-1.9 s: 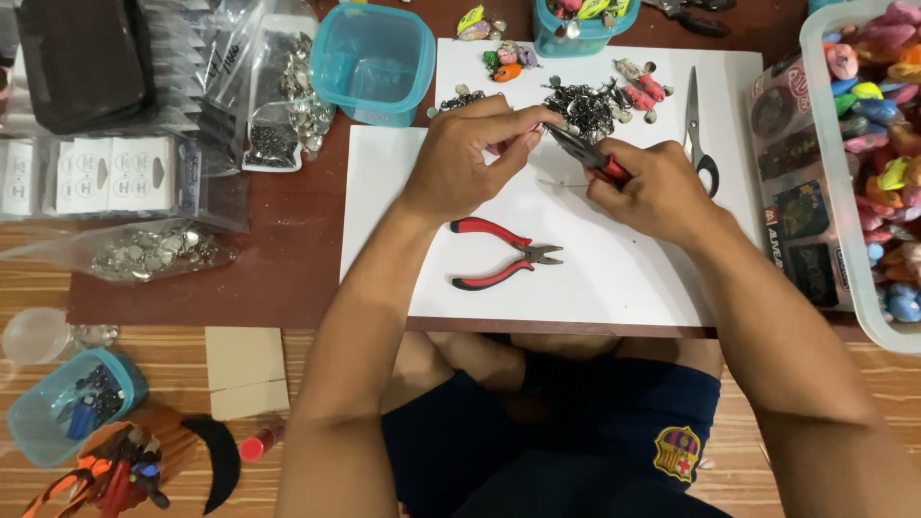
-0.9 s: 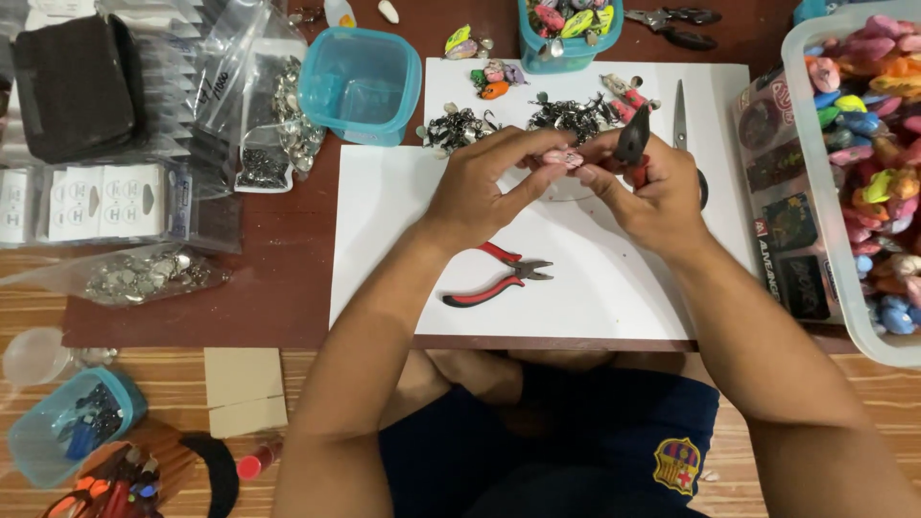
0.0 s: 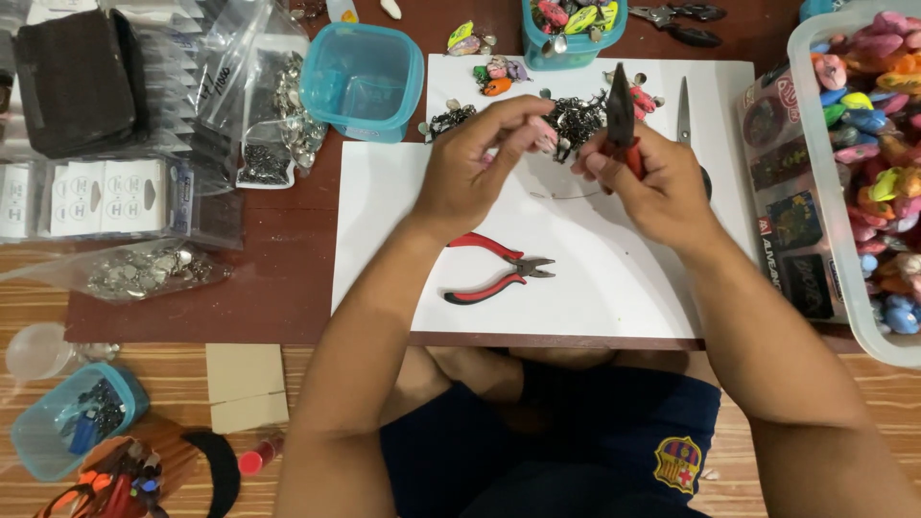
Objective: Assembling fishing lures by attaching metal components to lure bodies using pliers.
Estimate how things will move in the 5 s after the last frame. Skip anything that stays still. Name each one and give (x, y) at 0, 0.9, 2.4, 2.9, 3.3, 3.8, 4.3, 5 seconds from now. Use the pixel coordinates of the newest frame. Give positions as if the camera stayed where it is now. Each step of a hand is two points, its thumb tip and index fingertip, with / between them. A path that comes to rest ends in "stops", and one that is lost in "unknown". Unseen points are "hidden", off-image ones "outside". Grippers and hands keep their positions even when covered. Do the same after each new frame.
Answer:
pale pink fishing lure: (543, 134) (541, 151) (528, 151) (527, 152) (534, 149) (530, 154) (530, 153) (522, 148)
red-handled long-nose pliers: (623, 132) (609, 164) (605, 161) (598, 160) (605, 161) (602, 164) (606, 165) (598, 158)
left hand: (531, 136)/(553, 108) (554, 176)/(555, 139) (542, 163)/(536, 148) (541, 168)/(539, 145) (548, 172)/(544, 142) (546, 166)/(543, 150) (545, 164)/(540, 152) (538, 158)/(529, 151)
right hand: (588, 157)/(587, 157) (627, 173)/(615, 146) (629, 124)/(634, 130) (618, 155)/(620, 144) (620, 168)/(610, 145) (611, 172)/(616, 160) (614, 170)/(624, 162) (620, 140)/(621, 131)

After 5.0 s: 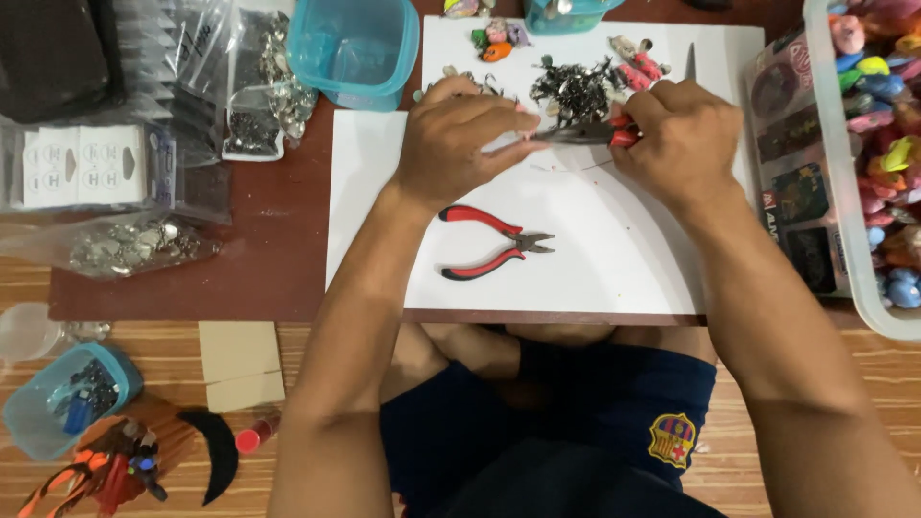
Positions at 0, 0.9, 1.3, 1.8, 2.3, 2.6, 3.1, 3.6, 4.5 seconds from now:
pale pink fishing lure: (524, 124) (556, 140) (562, 148) (572, 171) (584, 187) (543, 117) (532, 101) (557, 130) (582, 132)
red-handled long-nose pliers: (604, 134) (609, 156) (607, 163) (607, 176) (613, 186) (611, 141) (569, 186) (564, 197) (564, 197)
left hand: (541, 134)/(531, 127) (569, 169)/(570, 135) (568, 183)/(575, 141) (575, 206)/(590, 173) (581, 218)/(596, 191) (549, 124)/(552, 94) (552, 121)/(548, 83) (568, 152)/(575, 109) (576, 147)/(594, 107)
right hand: (627, 115)/(629, 105) (582, 185)/(575, 147) (584, 197)/(579, 164) (581, 182)/(613, 186) (591, 196)/(640, 190) (586, 163)/(600, 129) (584, 199)/(586, 169) (588, 143)/(589, 131) (603, 143)/(609, 121)

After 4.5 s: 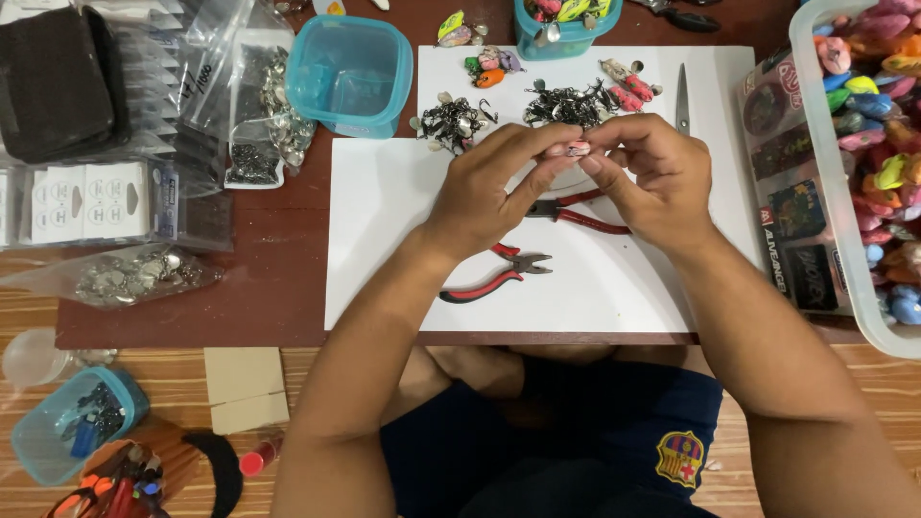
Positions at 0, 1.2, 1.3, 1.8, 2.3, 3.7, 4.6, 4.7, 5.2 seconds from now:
pale pink fishing lure: (568, 150) (556, 146) (555, 145) (530, 141) stops
red-handled long-nose pliers: (557, 210) (557, 210) (557, 210) (549, 214) (552, 213) (605, 164) (608, 161) (609, 161) (609, 154)
left hand: (562, 164)/(577, 126) (539, 150)/(552, 123) (537, 150)/(550, 124) (551, 182)/(533, 124) (547, 163)/(542, 123) (547, 176)/(544, 144) (548, 171)/(543, 147) (546, 170)/(543, 145) (546, 163)/(539, 147)
right hand: (590, 159)/(595, 138) (566, 165)/(582, 147) (565, 163)/(583, 145) (573, 231)/(582, 182) (599, 239)/(587, 190) (627, 175)/(613, 151) (632, 164)/(625, 147) (629, 161)/(627, 147) (623, 132)/(637, 128)

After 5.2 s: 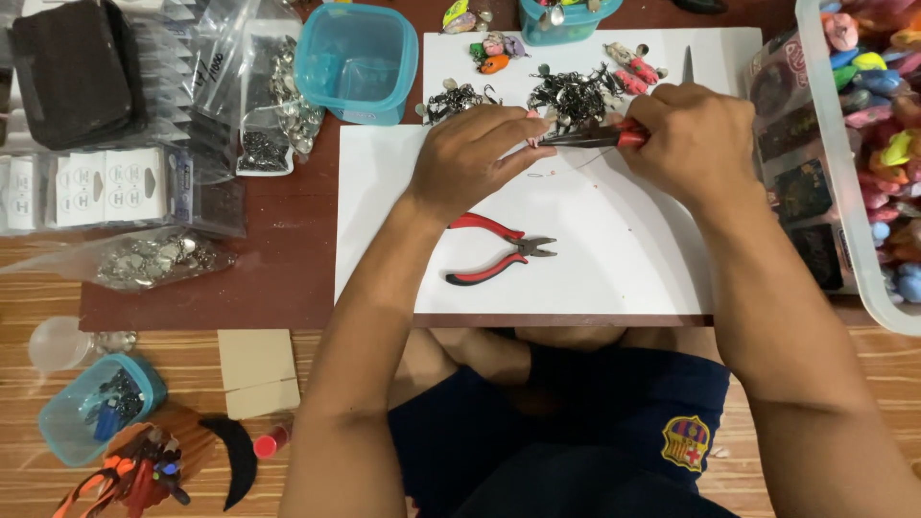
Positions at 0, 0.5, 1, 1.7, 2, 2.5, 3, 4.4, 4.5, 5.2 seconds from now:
pale pink fishing lure: (534, 129) (527, 129) (528, 121) (530, 121) (532, 119) (533, 120) (540, 125) (540, 117) (542, 118) (570, 124)
red-handled long-nose pliers: (612, 137) (611, 134) (606, 131) (608, 131) (611, 129) (612, 131) (618, 132) (555, 189) (557, 192) (555, 203)
left hand: (547, 146)/(540, 128) (543, 141)/(537, 127) (544, 137)/(544, 109) (543, 138)/(544, 116) (547, 140)/(544, 115) (548, 140)/(545, 115) (554, 141)/(550, 118) (555, 128)/(552, 97) (553, 133)/(557, 104) (567, 143)/(578, 110)
right hand: (627, 115)/(641, 111) (639, 108)/(633, 105) (622, 133)/(627, 118) (625, 131)/(629, 124) (632, 133)/(631, 109) (631, 132)/(630, 112) (628, 101)/(647, 110) (571, 213)/(572, 165) (572, 213)/(572, 167) (588, 136)/(598, 98)

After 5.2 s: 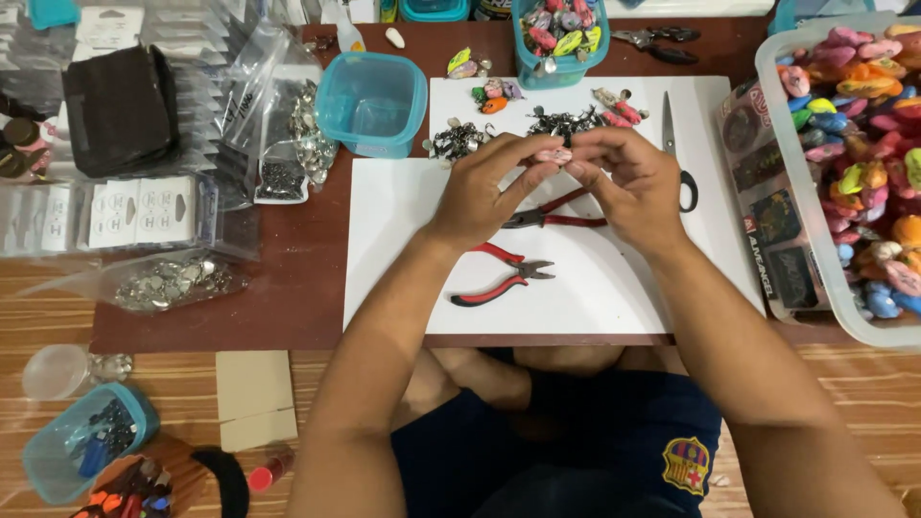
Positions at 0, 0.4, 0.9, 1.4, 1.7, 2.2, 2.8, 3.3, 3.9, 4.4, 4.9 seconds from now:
left hand: (551, 170)/(559, 142) (550, 170)/(557, 142) (550, 168)/(557, 139) (550, 174)/(545, 158) (549, 171)/(547, 155) (548, 170)/(553, 147) (552, 171)/(558, 149) (554, 172)/(559, 150) (547, 172)/(544, 157) (548, 171)/(545, 155) (548, 169)/(547, 150)
right hand: (569, 167)/(576, 136) (564, 168)/(568, 147) (565, 166)/(567, 147) (555, 173)/(549, 153) (559, 172)/(563, 151) (569, 177)/(572, 153) (566, 178)/(570, 155) (564, 179)/(568, 160) (559, 174)/(561, 157) (558, 175)/(567, 157) (562, 174)/(567, 150)

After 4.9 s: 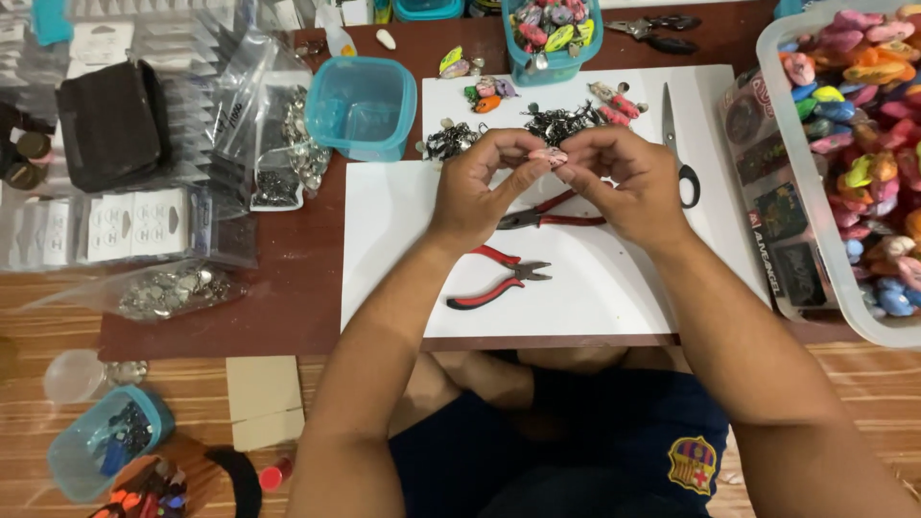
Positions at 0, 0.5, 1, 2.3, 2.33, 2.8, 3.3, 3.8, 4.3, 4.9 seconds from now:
pale pink fishing lure: (548, 155) (549, 157) (545, 160) (543, 154) (542, 155) (545, 155) (537, 158) (526, 153) (536, 149) (541, 157)
red-handled long-nose pliers: (538, 216) (538, 216) (538, 216) (538, 216) (538, 216) (538, 216) (538, 216) (637, 174) (590, 176) (598, 180)
left hand: (545, 165)/(543, 145) (550, 169)/(554, 141) (545, 169)/(551, 144) (532, 160)/(536, 135) (532, 159)/(535, 134) (536, 166)/(546, 136) (555, 181)/(542, 137) (539, 172)/(533, 134) (549, 175)/(549, 135) (554, 183)/(554, 153)
right hand: (561, 169)/(565, 144) (563, 171)/(570, 145) (549, 172)/(551, 152) (555, 177)/(568, 154) (554, 177)/(568, 156) (550, 180)/(569, 167) (578, 237)/(576, 191) (665, 194)/(640, 184) (587, 193)/(581, 200) (594, 196)/(582, 193)

